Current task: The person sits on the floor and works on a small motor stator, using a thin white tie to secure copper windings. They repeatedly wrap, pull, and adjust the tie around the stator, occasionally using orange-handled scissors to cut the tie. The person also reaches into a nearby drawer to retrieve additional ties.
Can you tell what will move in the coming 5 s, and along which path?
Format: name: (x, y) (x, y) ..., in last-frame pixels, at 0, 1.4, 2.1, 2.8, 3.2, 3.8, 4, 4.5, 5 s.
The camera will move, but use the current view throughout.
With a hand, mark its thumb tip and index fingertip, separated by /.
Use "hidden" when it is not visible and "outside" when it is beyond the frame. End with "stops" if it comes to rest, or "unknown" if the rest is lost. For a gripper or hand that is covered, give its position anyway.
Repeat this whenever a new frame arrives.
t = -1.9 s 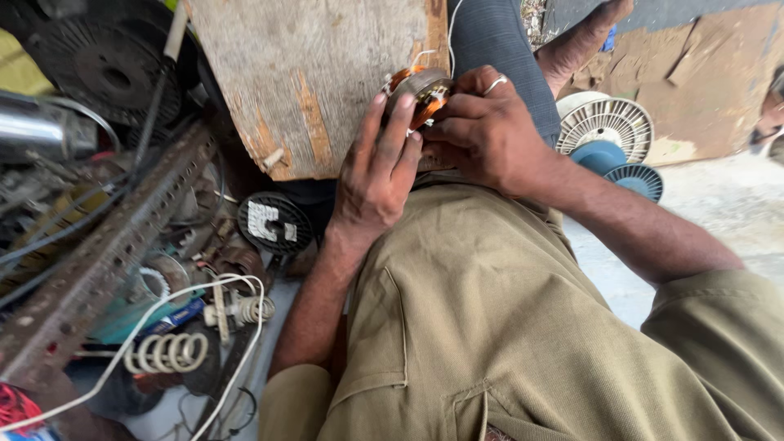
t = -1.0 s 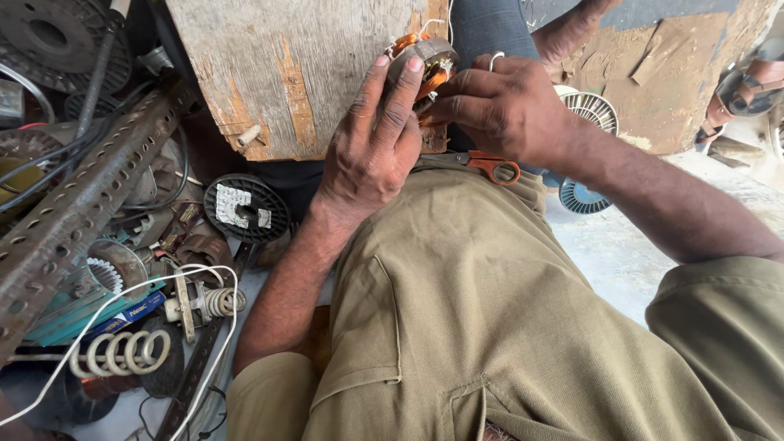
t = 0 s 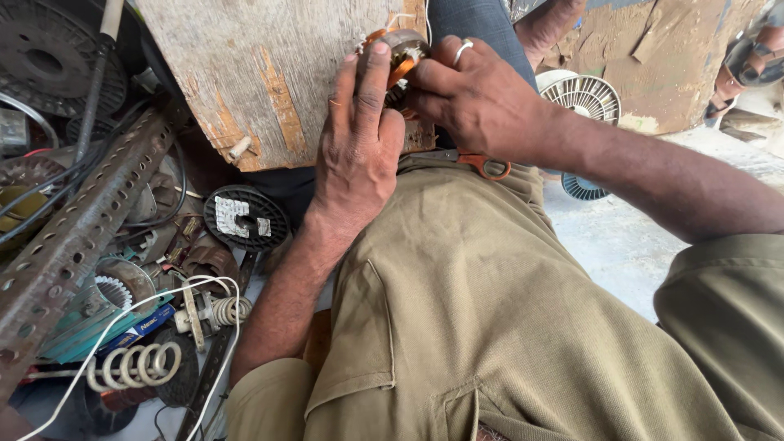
small motor stator with copper windings: (394, 61) (406, 75) (413, 69) (417, 72) (419, 67) (420, 73) (436, 87) (432, 101) (432, 99)
left hand: (389, 111)/(377, 127) (405, 118)/(369, 66) (419, 108)/(384, 48) (407, 103)/(383, 49) (414, 103)/(389, 51) (421, 109)/(395, 62) (399, 126)/(405, 95) (393, 106)/(400, 77) (398, 83)/(408, 67)
right hand: (430, 117)/(406, 105) (450, 123)/(431, 107) (455, 101)/(453, 61) (460, 86)/(455, 68) (426, 118)/(429, 95) (418, 123)/(440, 106) (430, 132)/(427, 100) (425, 138)/(417, 101) (424, 149)/(419, 111)

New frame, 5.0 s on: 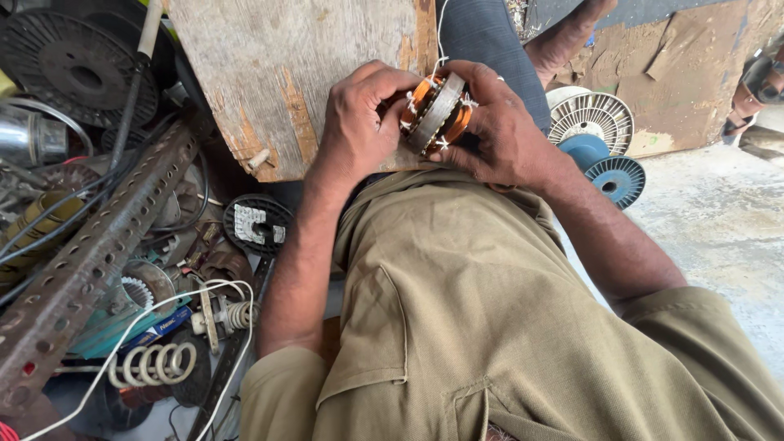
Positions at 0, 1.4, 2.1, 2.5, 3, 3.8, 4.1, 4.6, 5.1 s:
small motor stator with copper windings: (439, 114) (439, 76) (440, 63) (438, 59) (436, 60) (432, 57) (427, 56) stops
left hand: (407, 99)/(416, 84) (400, 66)/(400, 87) (427, 61)/(414, 61) (427, 68)/(420, 48) (425, 58)/(423, 44) (431, 62)/(430, 42) (425, 65)/(425, 48) (422, 66)/(423, 42) (425, 50)/(414, 44)
right hand: (430, 162)/(426, 125) (490, 80)/(479, 60) (479, 71)/(477, 63) (481, 64)/(484, 50) (467, 65)/(473, 51) (468, 68)/(468, 52) (465, 68)/(462, 52) (463, 68)/(456, 44) (459, 70)/(463, 60)

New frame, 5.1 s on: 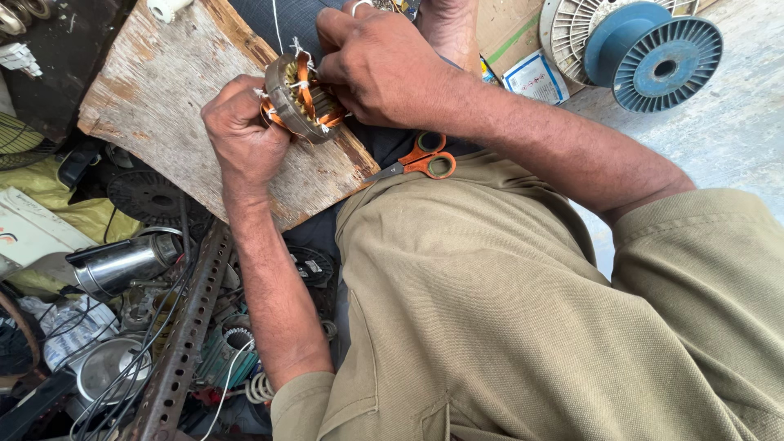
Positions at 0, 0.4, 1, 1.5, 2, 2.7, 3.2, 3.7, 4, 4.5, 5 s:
small motor stator with copper windings: (301, 98) (309, 96) (310, 98) (302, 90) (310, 90) (303, 88) (306, 94) (312, 108) (307, 122) (365, 245) (380, 250)
left hand: (305, 93)/(293, 95) (308, 94)/(294, 99) (312, 98)/(299, 91) (298, 85)/(289, 89) (304, 85)/(297, 99) (294, 88)/(282, 104) (303, 88)/(279, 100) (283, 93)/(288, 96) (286, 99)/(294, 98) (348, 228)/(341, 231) (373, 243)/(363, 230)
right hand: (340, 91)/(339, 80) (344, 85)/(333, 71) (347, 92)/(343, 81) (347, 79)/(341, 64) (344, 82)/(333, 70) (334, 66)/(338, 59) (337, 63)/(306, 44) (326, 74)/(299, 57) (323, 97)/(266, 77) (376, 215)/(321, 203) (393, 232)/(350, 212)

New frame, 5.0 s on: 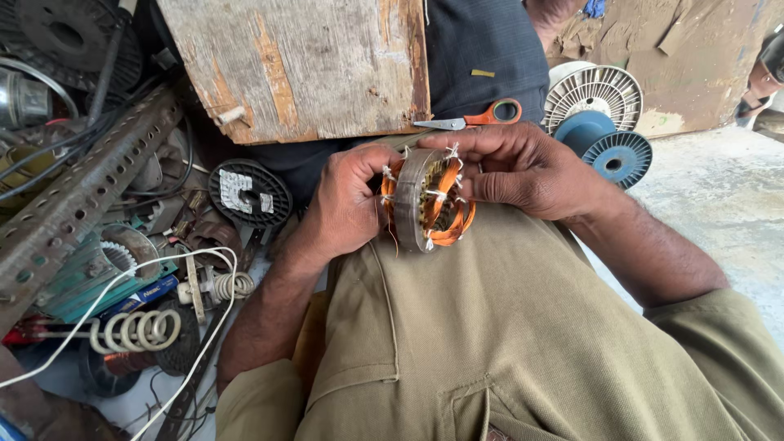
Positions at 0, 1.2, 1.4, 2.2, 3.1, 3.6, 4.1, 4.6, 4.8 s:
small motor stator with copper windings: (428, 200) (426, 228) (423, 223) (454, 195) (456, 190) (463, 190) (494, 141) (499, 88) (503, 90)
left hand: (415, 191)/(410, 174) (415, 205)/(416, 178) (419, 196)/(422, 168) (447, 237)/(439, 226) (442, 233)/(442, 218) (458, 238)/(447, 228) (441, 216)/(444, 158) (487, 155)/(483, 131) (482, 157)/(477, 141)
right hand: (463, 187)/(426, 148) (495, 255)/(446, 186) (461, 218)/(439, 173) (505, 242)/(504, 194) (472, 245)/(466, 220) (477, 248)/(474, 224) (554, 165)/(521, 140) (552, 118)/(508, 63) (550, 130)/(505, 79)

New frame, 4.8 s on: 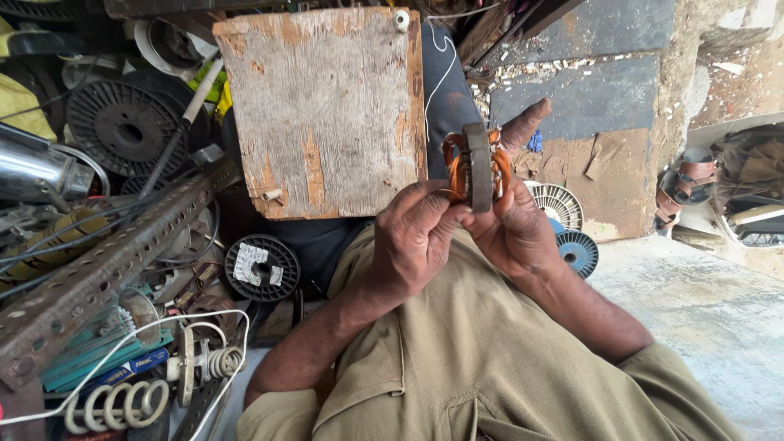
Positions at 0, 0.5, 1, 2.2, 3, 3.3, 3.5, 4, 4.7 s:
small motor stator with copper windings: (477, 167) (461, 176) (460, 190) (463, 266) (468, 265) (472, 272) stops
left hand: (465, 207)/(462, 196) (438, 190)/(429, 191) (451, 205)/(437, 211) (450, 304)/(442, 297) (457, 304)/(459, 294) (460, 305)/(461, 291) (471, 320)/(467, 301) (474, 304)/(457, 297) (465, 309)/(471, 285)
right hand: (509, 195)/(476, 164) (476, 210)/(469, 201) (477, 210)/(470, 208) (471, 314)/(469, 301) (480, 308)/(483, 295) (485, 316)/(477, 296) (496, 315)/(485, 306) (490, 308)/(486, 291) (490, 316)/(483, 311)

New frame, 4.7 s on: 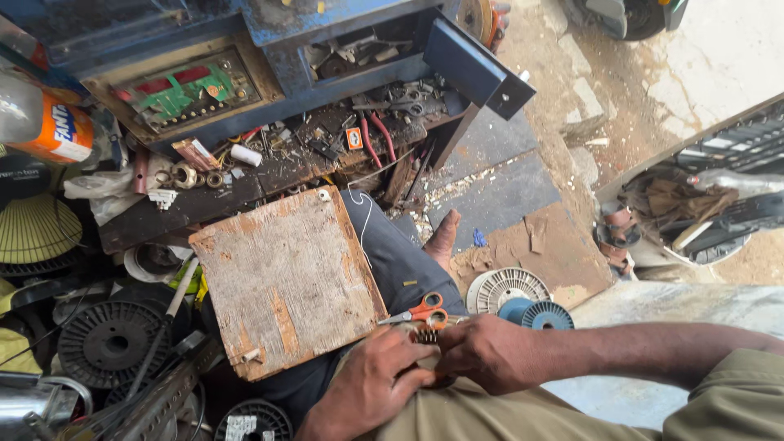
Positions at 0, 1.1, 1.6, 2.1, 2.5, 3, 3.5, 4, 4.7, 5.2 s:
small motor stator with copper windings: (429, 345) (435, 354) (435, 352) (433, 339) (428, 306) (388, 268) (379, 272) (376, 272) (436, 311) (437, 317)
left hand: (429, 379)/(427, 357) (430, 372)/(421, 364) (429, 377)/(420, 366) (438, 387)/(425, 360) (419, 348)/(413, 323) (382, 296)/(378, 275) (371, 289)/(384, 287) (381, 307)/(377, 285) (384, 353)/(375, 325) (402, 339)/(409, 317)
right hand: (454, 380)/(447, 378) (457, 373)/(452, 367) (456, 369)/(454, 367) (456, 364)/(450, 359) (458, 330)/(427, 286) (405, 299)/(400, 285) (407, 288)/(392, 277) (404, 301)/(393, 282) (447, 320)/(409, 287) (434, 322)/(410, 298)

